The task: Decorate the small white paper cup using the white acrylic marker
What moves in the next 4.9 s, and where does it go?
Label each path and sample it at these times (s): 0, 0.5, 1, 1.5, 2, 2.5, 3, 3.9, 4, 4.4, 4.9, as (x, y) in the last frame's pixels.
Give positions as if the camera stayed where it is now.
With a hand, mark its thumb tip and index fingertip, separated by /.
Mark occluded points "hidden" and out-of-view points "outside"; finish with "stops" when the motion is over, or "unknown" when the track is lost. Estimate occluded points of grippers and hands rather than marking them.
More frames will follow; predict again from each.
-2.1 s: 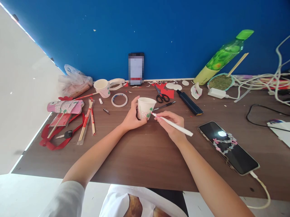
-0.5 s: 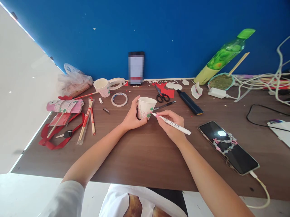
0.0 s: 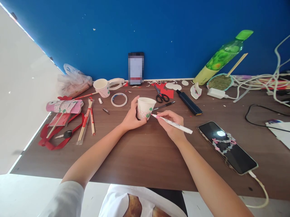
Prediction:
white acrylic marker with pink band: (172, 124) (183, 118) (175, 118) (169, 128) (171, 126) (170, 124) stops
right hand: (157, 117)/(158, 117) (170, 112)/(165, 108) (165, 113)/(157, 112) (155, 121)/(153, 120) (156, 120)/(155, 119) (156, 118)/(154, 117) (157, 118)/(156, 118) (157, 117)/(156, 117) stops

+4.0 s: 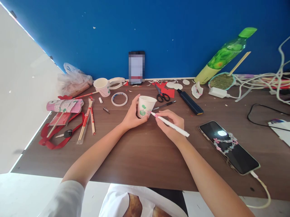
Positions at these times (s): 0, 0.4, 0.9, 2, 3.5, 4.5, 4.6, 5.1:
white acrylic marker with pink band: (170, 124) (169, 124) (171, 123) (176, 121) (169, 125) (171, 123) (172, 124) (177, 124)
left hand: (150, 117)/(140, 94) (151, 117)/(141, 94) (150, 117)/(141, 94) (149, 118)/(140, 96) (148, 117)/(141, 98) (149, 117)/(140, 96) (148, 117)/(140, 96) (149, 118)/(140, 103)
right hand: (156, 118)/(155, 117) (156, 118)/(154, 116) (157, 116)/(156, 115) (161, 114)/(161, 114) (156, 118)/(154, 118) (157, 117)/(156, 117) (157, 117)/(157, 117) (161, 116)/(161, 116)

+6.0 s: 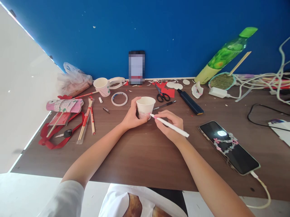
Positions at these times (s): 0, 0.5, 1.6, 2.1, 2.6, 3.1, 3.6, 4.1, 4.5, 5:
white acrylic marker with pink band: (170, 125) (171, 124) (171, 124) (173, 124) (171, 124) (172, 124) (172, 123) (172, 122) (175, 122) (177, 123)
left hand: (149, 117)/(142, 98) (149, 117)/(141, 98) (149, 117)/(140, 97) (148, 117)/(140, 99) (148, 118)/(141, 100) (148, 118)/(141, 100) (148, 118)/(141, 100) (147, 118)/(140, 99) (147, 118)/(140, 102) (150, 118)/(138, 105)
right hand: (156, 118)/(154, 118) (157, 117)/(156, 117) (157, 118)/(156, 118) (158, 117)/(157, 118) (157, 118)/(156, 118) (157, 117)/(156, 117) (158, 116)/(157, 115) (157, 116)/(157, 115) (161, 115)/(160, 114) (163, 114)/(162, 115)

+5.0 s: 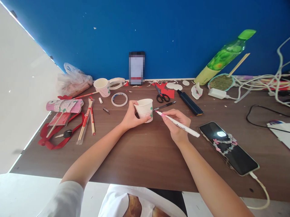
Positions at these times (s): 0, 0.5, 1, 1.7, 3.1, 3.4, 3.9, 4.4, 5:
white acrylic marker with pink band: (177, 124) (172, 125) (168, 125) (170, 123) (168, 125) (169, 124) (171, 124) (175, 123) (169, 126)
left hand: (150, 118)/(138, 106) (147, 116)/(138, 101) (148, 117)/(139, 100) (147, 117)/(138, 100) (149, 118)/(141, 100) (149, 117)/(140, 100) (149, 117)/(139, 100) (148, 116)/(139, 103) (150, 118)/(141, 99)
right hand: (162, 115)/(162, 115) (157, 118)/(156, 117) (155, 119)/(152, 118) (156, 117)/(154, 116) (155, 119)/(154, 119) (156, 118)/(154, 117) (157, 118)/(156, 118) (160, 117)/(160, 115) (155, 120)/(154, 119)

